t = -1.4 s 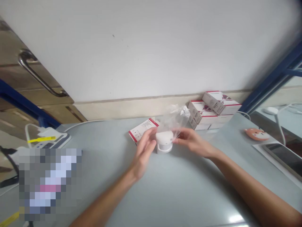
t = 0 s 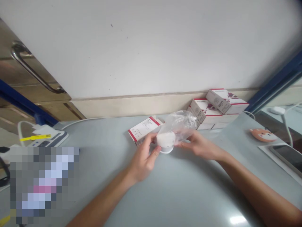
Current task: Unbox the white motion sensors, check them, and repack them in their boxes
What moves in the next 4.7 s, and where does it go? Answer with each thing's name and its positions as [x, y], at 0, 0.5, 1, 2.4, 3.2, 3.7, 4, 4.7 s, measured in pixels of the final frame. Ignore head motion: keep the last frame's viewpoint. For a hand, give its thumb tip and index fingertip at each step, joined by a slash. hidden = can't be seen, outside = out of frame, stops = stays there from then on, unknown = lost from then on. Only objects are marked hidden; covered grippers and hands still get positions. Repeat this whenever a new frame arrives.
white motion sensor: [166, 142] [168, 141] [169, 140] [168, 144] [155, 137] [154, 135] [151, 134] [151, 135]
clear plastic bag: [180, 125] [172, 127] [170, 133] [169, 141] [158, 137] [157, 136] stops
left hand: [161, 146]/[163, 138] [164, 149]/[166, 143] [165, 151]/[164, 132] [174, 155]/[169, 138] [150, 131]/[156, 124] [152, 132]/[153, 123] stops
right hand: [174, 144]/[166, 135] [176, 149]/[168, 138] [173, 152]/[167, 145] [170, 158]/[164, 150] [173, 137]/[172, 138] [170, 137]/[164, 133] [169, 136]/[169, 138] [174, 131]/[165, 131]

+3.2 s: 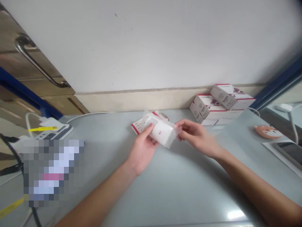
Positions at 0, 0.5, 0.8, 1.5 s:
right hand: [177, 130]/[175, 132] [174, 130]/[167, 126] [172, 129]/[172, 132] [178, 124]/[168, 125]

